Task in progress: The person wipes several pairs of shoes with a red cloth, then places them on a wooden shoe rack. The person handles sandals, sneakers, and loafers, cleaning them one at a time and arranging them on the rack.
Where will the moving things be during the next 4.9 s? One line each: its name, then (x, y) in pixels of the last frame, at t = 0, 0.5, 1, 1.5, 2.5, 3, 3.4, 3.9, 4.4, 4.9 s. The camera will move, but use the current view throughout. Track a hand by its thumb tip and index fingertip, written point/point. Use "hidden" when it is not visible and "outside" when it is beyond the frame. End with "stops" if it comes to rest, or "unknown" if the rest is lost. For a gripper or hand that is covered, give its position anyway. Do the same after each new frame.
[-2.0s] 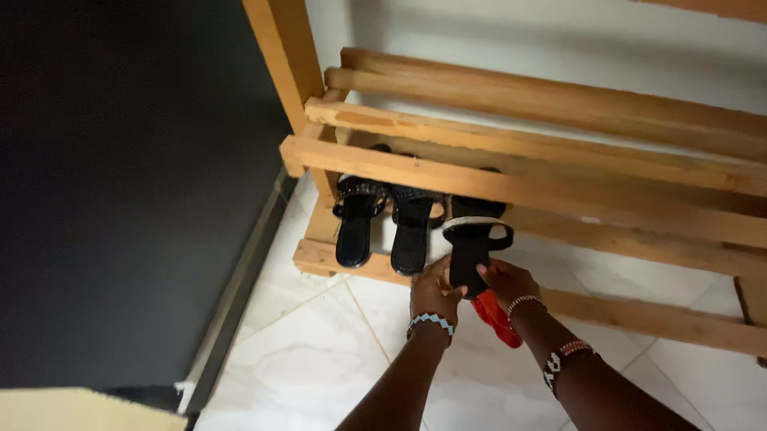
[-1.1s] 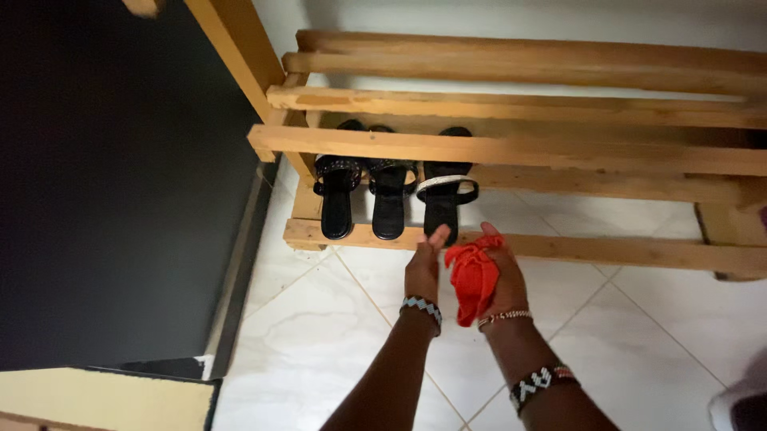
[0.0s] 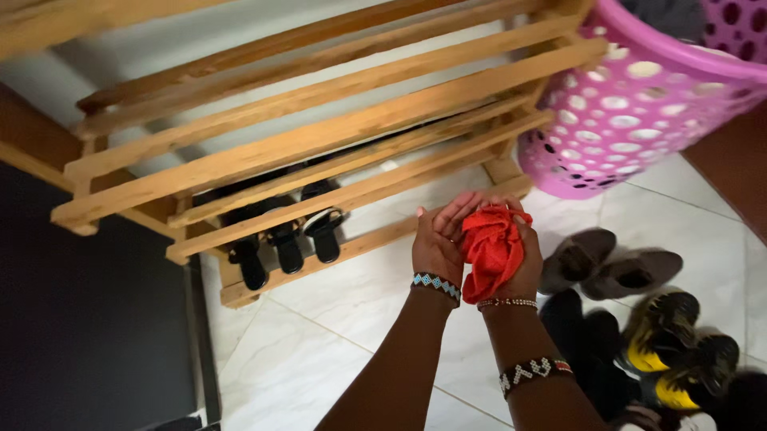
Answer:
red cloth: (491, 249) (632, 335) outside outside outside outside outside (678, 358) outside hidden
black sandal with silver strap: hidden hidden outside outside outside outside outside (635, 399) outside hidden
left hand: (417, 207)/(470, 194) (549, 266)/(618, 263) (707, 398)/outside outside outside outside (601, 408)/(584, 378) (643, 387)/(632, 346) outside/(715, 230) outside
right hand: (521, 218)/(511, 199) (678, 302)/(660, 275) outside outside outside outside (722, 414)/(719, 411) (659, 285)/(656, 291) outside unknown

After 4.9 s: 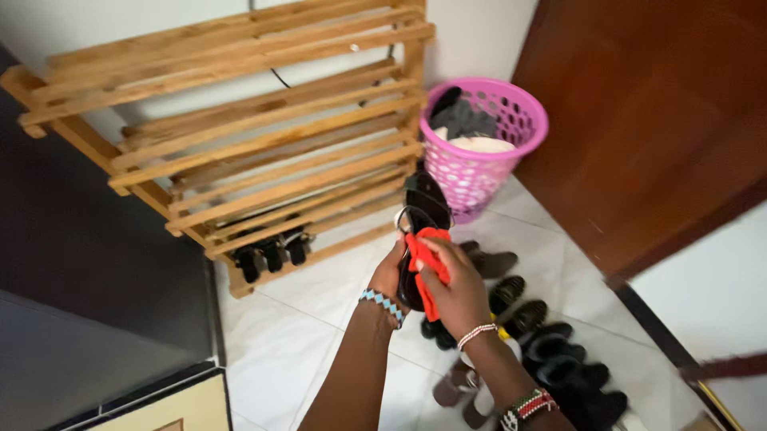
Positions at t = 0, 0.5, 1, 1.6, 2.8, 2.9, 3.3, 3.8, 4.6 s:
red cloth: (427, 266) (492, 335) outside outside outside outside outside outside outside
black sandal with silver strap: (423, 237) (491, 285) (558, 397) outside outside outside outside outside outside
left hand: (400, 238)/(434, 240) (472, 285)/(501, 291) (519, 384)/(551, 385) (615, 430)/outside outside outside outside outside (635, 429)/outside
right hand: (421, 266)/(426, 242) (497, 336)/(495, 299) outside/(568, 415) outside outside outside outside outside outside

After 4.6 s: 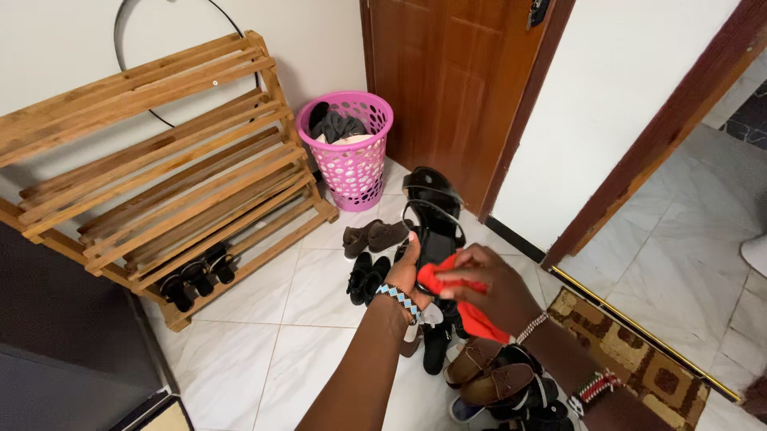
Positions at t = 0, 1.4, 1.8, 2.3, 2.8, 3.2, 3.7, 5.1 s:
red cloth: (461, 297) (502, 219) (499, 229) (499, 234) (499, 241) (501, 244) (488, 266) (468, 272)
black sandal with silver strap: (434, 235) (471, 260) (468, 268) (468, 272) (467, 277) (469, 286) (470, 321) (465, 337)
left hand: (411, 234)/(443, 240) (462, 280)/(457, 264) (458, 286)/(462, 270) (459, 289)/(462, 276) (457, 285)/(461, 285) (459, 274)/(463, 274) (456, 272)/(455, 275) (455, 284)/(454, 286)
right hand: (446, 293)/(440, 274) (486, 215)/(518, 192) (482, 221)/(516, 200) (481, 225)/(516, 204) (481, 231)/(515, 214) (491, 230)/(514, 217) (481, 243)/(493, 244) (455, 249)/(463, 240)

